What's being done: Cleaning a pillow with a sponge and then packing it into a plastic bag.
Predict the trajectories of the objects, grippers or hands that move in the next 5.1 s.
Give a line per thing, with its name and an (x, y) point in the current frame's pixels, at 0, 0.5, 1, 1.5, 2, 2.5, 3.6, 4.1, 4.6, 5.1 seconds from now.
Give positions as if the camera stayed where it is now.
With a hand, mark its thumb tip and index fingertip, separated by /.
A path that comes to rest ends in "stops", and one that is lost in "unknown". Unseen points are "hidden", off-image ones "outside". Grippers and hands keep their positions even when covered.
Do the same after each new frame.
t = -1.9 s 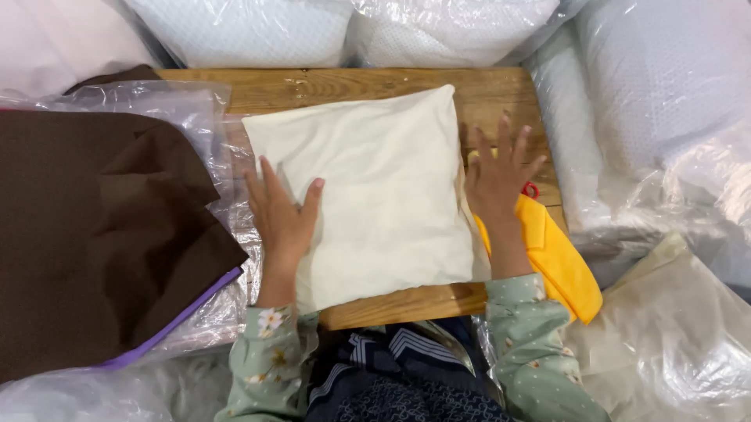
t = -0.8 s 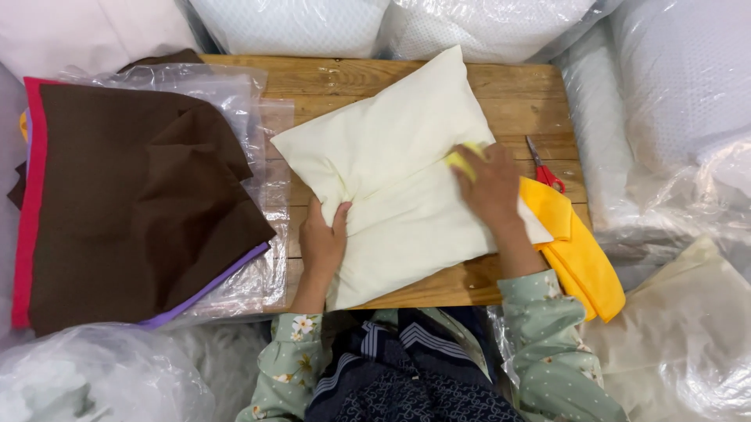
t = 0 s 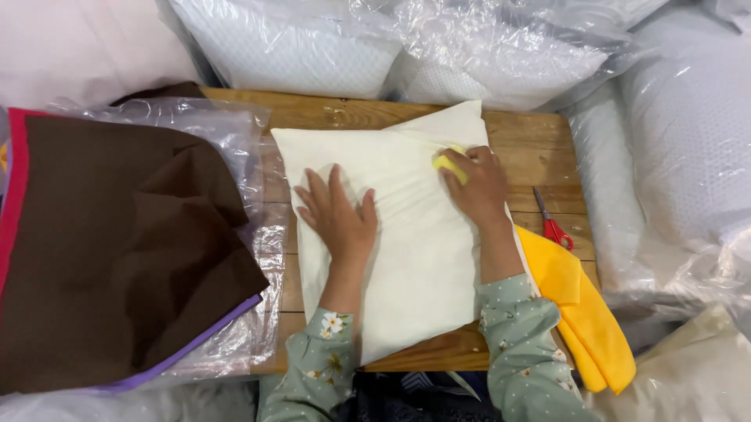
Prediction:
cream square pillow: (397, 225) (409, 223) (408, 225) (406, 226) (412, 223) (422, 221) (420, 225) (421, 226) (421, 219) (410, 222)
yellow sponge: (452, 165) (357, 244) (442, 198) (523, 171) (443, 181) (363, 244) (527, 170) (401, 130) (352, 207) (429, 132)
left hand: (371, 195)/(335, 168) (311, 175)/(305, 162) (314, 173)/(306, 164) (311, 169)/(311, 166) (321, 169)/(316, 167) (338, 169)/(329, 166) (335, 172)/(329, 170) (329, 170)/(330, 162) (319, 192)/(309, 161) (326, 172)/(299, 151)
right hand: (445, 172)/(445, 152) (348, 260)/(334, 243) (432, 205)/(441, 172) (513, 172)/(536, 153) (437, 195)/(434, 172) (356, 263)/(343, 244) (523, 173)/(542, 148) (395, 134)/(396, 97) (344, 222)/(328, 207) (432, 139)/(429, 108)

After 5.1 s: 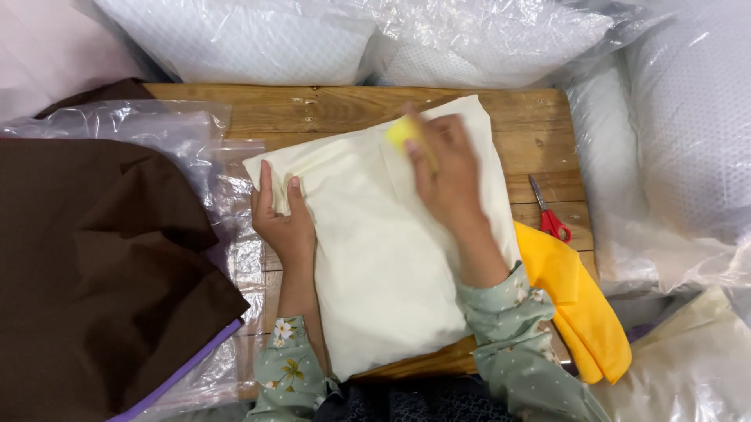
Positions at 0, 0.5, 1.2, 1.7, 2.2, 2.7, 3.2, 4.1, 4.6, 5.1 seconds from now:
cream square pillow: (393, 234) (383, 235) (402, 258) (410, 258) (409, 263) (397, 269) (397, 267) (378, 270) (381, 271) (386, 276)
yellow sponge: (408, 137) (463, 124) (510, 248) (431, 286) (381, 386) (523, 320) (483, 292) (533, 307) (487, 273) (377, 365)
left hand: (295, 183)/(261, 163) (288, 188)/(256, 165) (305, 198)/(239, 190) (383, 306)/(372, 267) (389, 304)/(367, 263) (386, 312)/(366, 269) (383, 313)/(365, 272) (370, 314)/(363, 282) (370, 314)/(365, 285) (360, 317)/(358, 286)
right hand: (412, 144)/(407, 109) (464, 126)/(472, 106) (505, 252)/(529, 220) (425, 303)/(426, 272) (372, 408)/(361, 373) (515, 317)/(535, 293) (472, 300)/(484, 280) (518, 300)/(542, 280) (480, 273)/(493, 253) (368, 374)/(357, 359)

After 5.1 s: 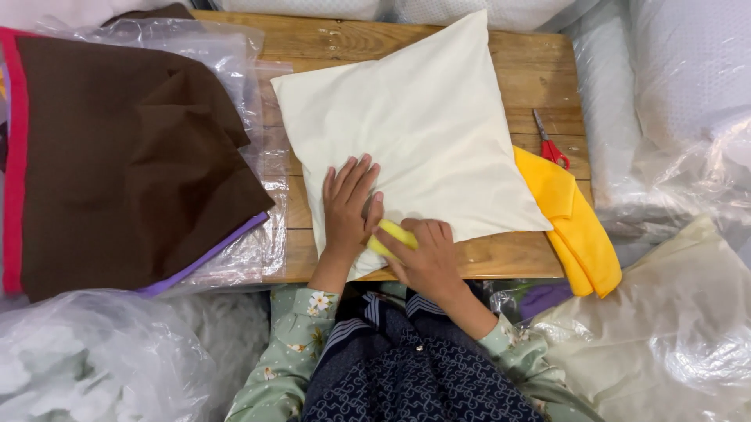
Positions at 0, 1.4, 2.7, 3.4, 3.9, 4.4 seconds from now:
cream square pillow: (405, 147) (404, 139) (404, 135) (394, 153) (396, 144) (397, 133)
yellow sponge: (391, 239) (528, 187) (436, 136) (513, 143) (434, 86) (364, 132)
left hand: (379, 193)/(378, 166) (319, 213)/(332, 202) (400, 160)/(385, 122) (388, 192)/(346, 156) (395, 104)/(373, 71) (368, 92)/(338, 64)
right hand: (382, 249)/(374, 231) (514, 202)/(543, 157) (426, 146)/(440, 114) (521, 147)/(529, 113) (434, 89)/(441, 61) (353, 151)/(344, 123)

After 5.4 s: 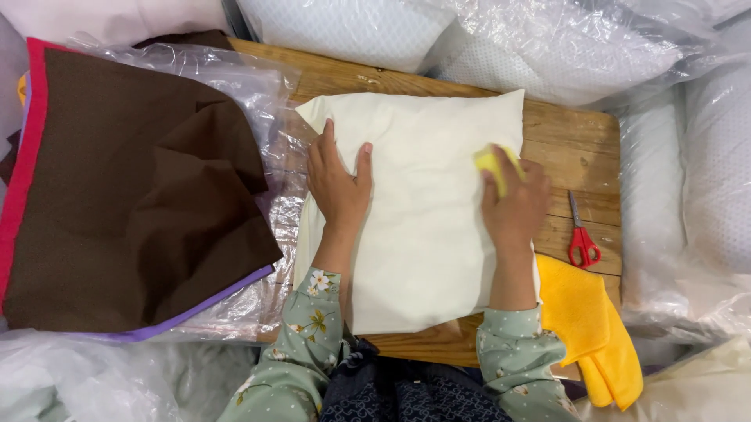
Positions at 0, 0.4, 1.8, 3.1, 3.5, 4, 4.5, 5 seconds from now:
cream square pillow: (417, 211) (422, 209) (432, 215) (422, 211) (413, 213) stops
yellow sponge: (498, 168) (400, 195) (442, 162) (445, 138) (485, 161) (414, 236) (515, 235) (430, 265)
left hand: (367, 144)/(328, 120) (371, 145)/(341, 121) (378, 152)/(372, 182) (357, 137)/(347, 134) (340, 132)/(329, 131) (391, 231)/(399, 189) (388, 236)/(382, 198) (384, 231)/(377, 195)
right hand: (486, 176)/(496, 151) (394, 207)/(386, 185) (431, 178)/(431, 150) (437, 147)/(456, 111) (478, 172)/(494, 144) (407, 252)/(418, 212) (504, 240)/(525, 218) (421, 274)/(424, 249)

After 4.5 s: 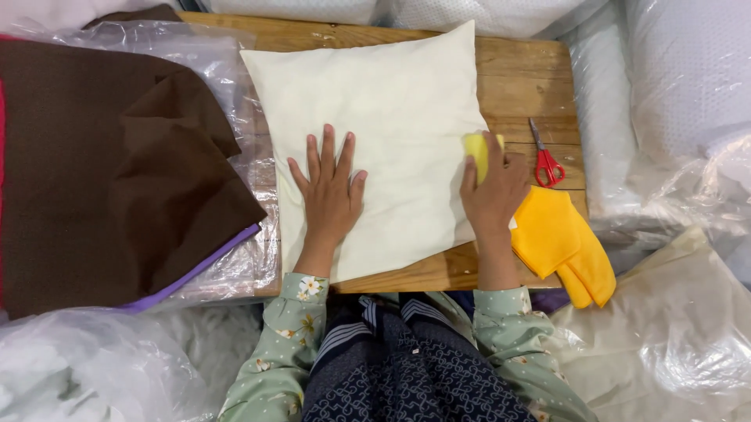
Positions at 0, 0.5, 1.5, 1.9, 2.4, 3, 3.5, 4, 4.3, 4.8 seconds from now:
cream square pillow: (378, 152) (380, 149) (375, 152) (377, 154) (382, 152) (388, 153) (383, 142) (387, 147) (380, 137) (374, 134)
yellow sponge: (481, 154) (406, 193) (507, 214) (435, 202) (548, 229) (563, 220) (528, 207) (368, 274) (456, 193) (350, 228)
left hand: (363, 171)/(351, 135) (358, 167)/(346, 133) (376, 193)/(363, 160) (376, 259)/(386, 240) (303, 258)/(320, 242) (260, 257)/(267, 252) (299, 225)/(305, 219) (301, 230)/(306, 226) (296, 227)/(299, 222) (297, 230)/(300, 224)
right hand: (472, 161)/(488, 135) (400, 204)/(398, 179) (499, 214)/(515, 189) (430, 216)/(429, 191) (540, 239)/(544, 203) (531, 217)/(536, 206) (541, 173)/(525, 178) (344, 290)/(346, 261) (443, 196)/(444, 175) (345, 238)/(329, 224)

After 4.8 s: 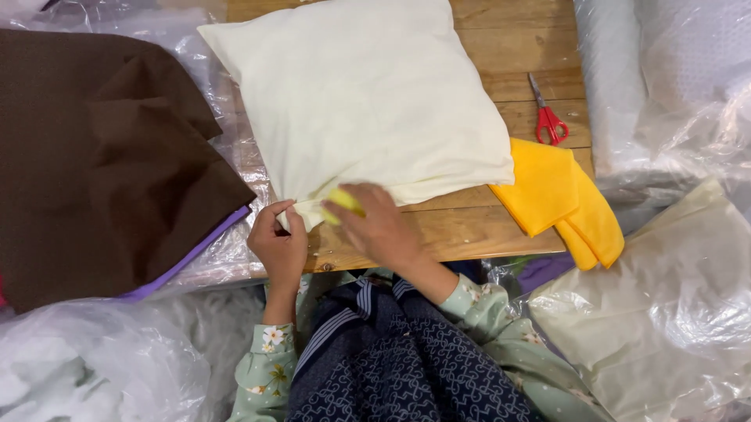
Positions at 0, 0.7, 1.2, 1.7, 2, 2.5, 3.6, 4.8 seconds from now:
cream square pillow: (361, 103) (357, 98) (347, 106) (349, 120) stops
yellow sponge: (340, 205) (385, 182) (521, 173) (534, 178) stops
clear plastic bag: (197, 59) (197, 59) (197, 59) (197, 59) (197, 59) (197, 59) (191, 105) (56, 155)
stack of brown, red and purple fabric: (103, 164) (103, 164) (103, 164) (103, 164) (103, 164) (103, 164) (51, 187) outside
left hand: (288, 211)/(290, 204) (277, 209)/(282, 203) (256, 220)/(270, 209) (353, 116)/(342, 77) (355, 128)/(340, 90) (295, 130)/(243, 105) (216, 161)/(177, 135) outside
right hand: (338, 216)/(319, 202) (384, 195)/(370, 179) (507, 163)/(529, 143) (371, 116)/(377, 75) (366, 128)/(375, 85) (369, 123)/(378, 81) (377, 117)/(387, 80) (376, 116)/(384, 78)

